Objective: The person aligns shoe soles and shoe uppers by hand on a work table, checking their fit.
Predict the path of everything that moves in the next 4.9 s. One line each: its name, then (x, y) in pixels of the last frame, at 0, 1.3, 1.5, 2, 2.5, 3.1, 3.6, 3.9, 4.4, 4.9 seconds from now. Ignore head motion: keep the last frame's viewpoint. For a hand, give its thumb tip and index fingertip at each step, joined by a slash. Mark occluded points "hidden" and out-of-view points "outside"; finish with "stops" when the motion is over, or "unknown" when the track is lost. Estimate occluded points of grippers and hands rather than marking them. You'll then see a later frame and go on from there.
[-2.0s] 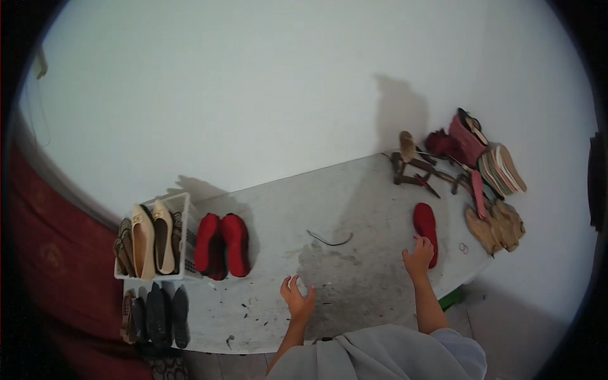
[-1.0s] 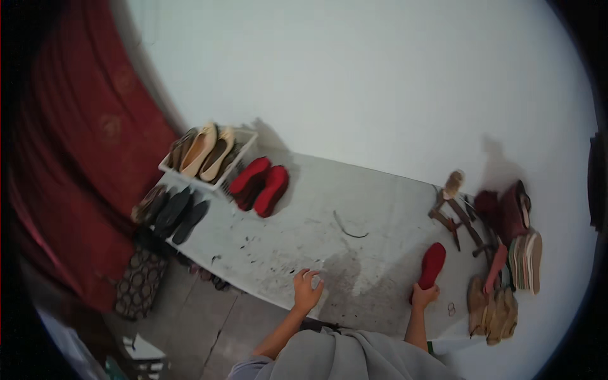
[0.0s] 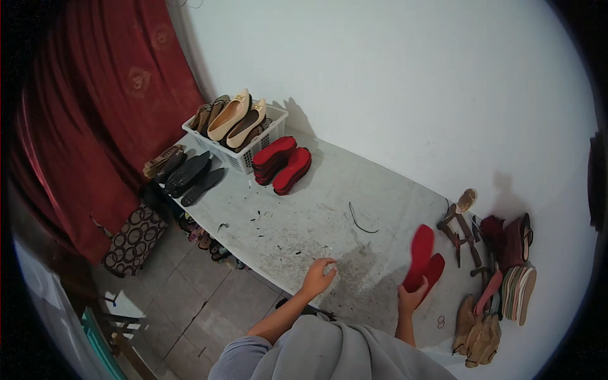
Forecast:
red insole: (419, 257) (236, 216) (259, 228) (257, 224) (260, 219) (304, 243) (287, 247) (278, 246) (278, 240) (279, 227)
black pointed shoe sole: (190, 171) (193, 169) (198, 170) (203, 165) (177, 169) (252, 214) (266, 215) (259, 254) (271, 263) (269, 237)
left hand: (335, 271)/(334, 262) (201, 173)/(195, 170) (208, 175)/(199, 169) (207, 173)/(203, 168) (170, 169)/(186, 161) (236, 203)/(256, 190) (248, 235)/(284, 215) (249, 232)/(272, 213) (266, 219)/(273, 207) (254, 190)/(258, 180)
right hand: (401, 286)/(422, 277) (242, 224)/(247, 215) (263, 236)/(270, 228) (261, 230)/(272, 225) (254, 235)/(270, 219) (300, 256)/(318, 234) (287, 265)/(301, 234) (279, 265)/(291, 233) (280, 258)/(294, 228) (318, 236)/(297, 241)

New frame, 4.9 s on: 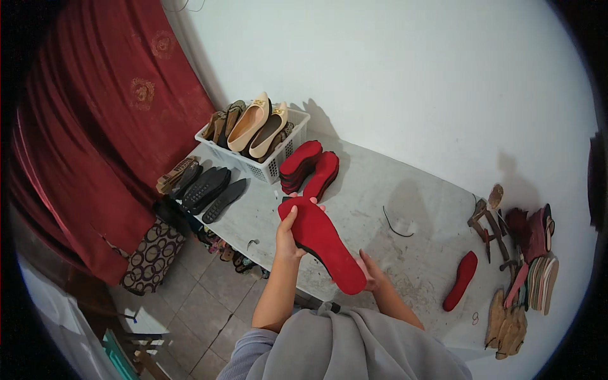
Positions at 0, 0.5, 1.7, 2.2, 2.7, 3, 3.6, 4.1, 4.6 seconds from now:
red insole: (322, 243) (306, 244) (315, 263) (328, 266) (304, 266) (305, 269) (318, 273) (300, 275) (299, 275)
black pointed shoe sole: (313, 256) (317, 239) (315, 258) (330, 261) (302, 258) (304, 261) (319, 268) (297, 270) (296, 270)
left hand: (293, 207)/(294, 194) (278, 222)/(273, 206) (294, 263)/(290, 254) (330, 272)/(326, 260) (340, 272)/(334, 266) (337, 275)/(334, 268) (319, 277)/(311, 269) (332, 276)/(329, 271) (329, 275)/(328, 271)
right hand: (360, 247)/(337, 253) (347, 258)/(327, 265) (343, 271)/(345, 262) (345, 272)/(345, 261) (347, 276)/(354, 261) (352, 275)/(352, 262) (343, 274)/(345, 264) (346, 274)/(343, 262) (344, 273)/(339, 264)

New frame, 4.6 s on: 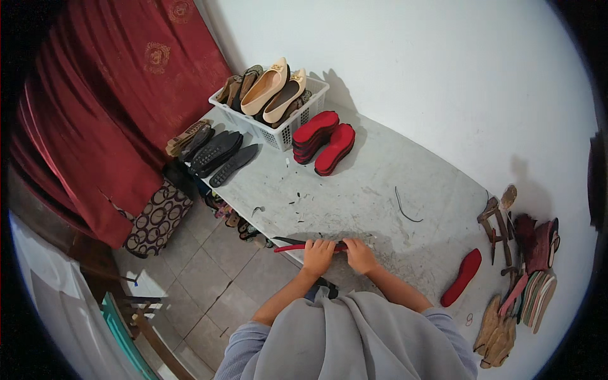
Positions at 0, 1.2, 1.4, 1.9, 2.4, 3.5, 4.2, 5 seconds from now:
red insole: (302, 247) (303, 245) (302, 246) (323, 249) (308, 246) (306, 240) (316, 235) (319, 234)
black pointed shoe sole: (299, 242) (300, 239) (298, 241) (324, 246) (309, 243) (309, 234) hidden hidden
left hand: (332, 251)/(332, 247) (338, 251)/(334, 243) (334, 251)/(333, 245) (320, 252)/(320, 244) (303, 251)/(301, 243) (295, 246)/(290, 241) (311, 234)/(307, 216) (318, 231)/(318, 219)
right hand: (348, 251)/(344, 240) (345, 250)/(348, 242) (342, 251)/(342, 244) (337, 254)/(339, 246) (327, 253)/(333, 249) (327, 250)/(330, 237) (328, 236)/(328, 220) (327, 234)/(332, 216)

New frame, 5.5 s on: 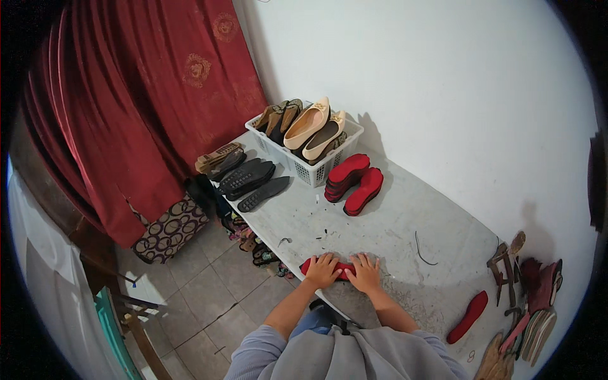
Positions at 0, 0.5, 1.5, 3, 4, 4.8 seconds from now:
red insole: (342, 271) (343, 277) (327, 248) (327, 238) (326, 246) (330, 254)
black pointed shoe sole: hidden hidden (331, 260) (339, 203) (340, 220) (329, 250)
left hand: (340, 272)/(337, 258) (337, 281)/(336, 267) (323, 259)/(319, 254) (331, 249)/(328, 237) (332, 254)/(328, 245) (320, 262)/(315, 255)
right hand: (347, 273)/(353, 260) (350, 282)/(360, 270) (337, 223)/(339, 223) (333, 218)/(333, 199) (329, 232)/(330, 222) (342, 265)/(347, 256)

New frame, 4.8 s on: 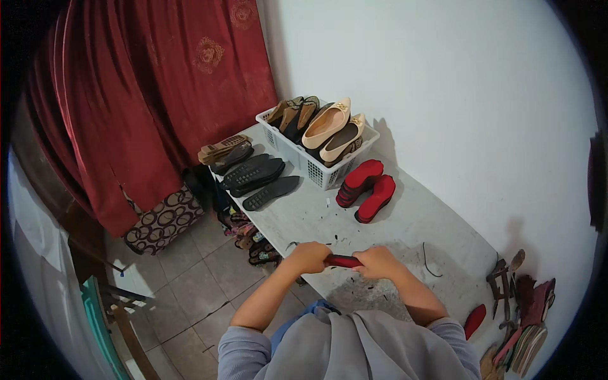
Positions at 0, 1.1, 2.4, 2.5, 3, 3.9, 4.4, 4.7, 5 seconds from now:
red insole: (342, 261) (329, 251) (333, 234) (332, 236) (354, 240) (385, 200) (380, 194) stops
black pointed shoe sole: (342, 256) (336, 237) (330, 192) (333, 196) (372, 212) (402, 182) (384, 205) stops
left hand: (332, 269)/(326, 261) (309, 229)/(303, 219) (323, 233)/(317, 218) (322, 235)/(318, 219) (343, 250)/(340, 239) (374, 225)/(362, 215) (369, 225)/(360, 203) (371, 228)/(357, 204) (361, 250)/(358, 230)
right hand: (354, 273)/(359, 264) (333, 254)/(333, 254) (340, 231)/(346, 222) (338, 232)/(344, 222) (360, 222)/(365, 211) (393, 197)/(404, 188) (385, 192)/(394, 185) (398, 207)/(409, 201) (431, 287)/(445, 282)

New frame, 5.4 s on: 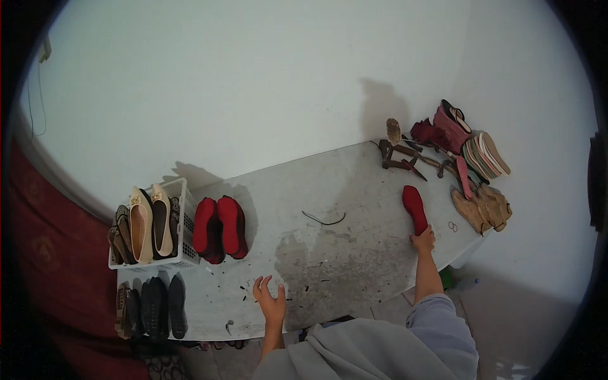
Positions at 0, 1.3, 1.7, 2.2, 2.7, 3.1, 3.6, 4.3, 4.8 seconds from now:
red insole: (415, 209) (245, 314) (234, 302) (220, 291) (236, 288) (253, 306) (280, 326) (333, 303) (321, 331)
black pointed shoe sole: (157, 305) (157, 305) (157, 305) (160, 305) (174, 296) (219, 317) (252, 354) (321, 333) (353, 333)
left hand: (280, 288)/(269, 279) (234, 310)/(233, 306) (213, 316)/(213, 311) (166, 313)/(154, 316) (175, 308)/(165, 304) (236, 320)/(233, 312) (237, 367)/(218, 343) (290, 347)/(288, 324) (288, 350)/(279, 329)
right hand: (411, 236)/(430, 226) (285, 322)/(270, 303) (263, 312)/(248, 289) (248, 304)/(234, 281) (263, 303)/(249, 279) (261, 327)/(253, 308) (299, 344)/(277, 326) (343, 304)/(323, 286) (339, 330)/(313, 316)

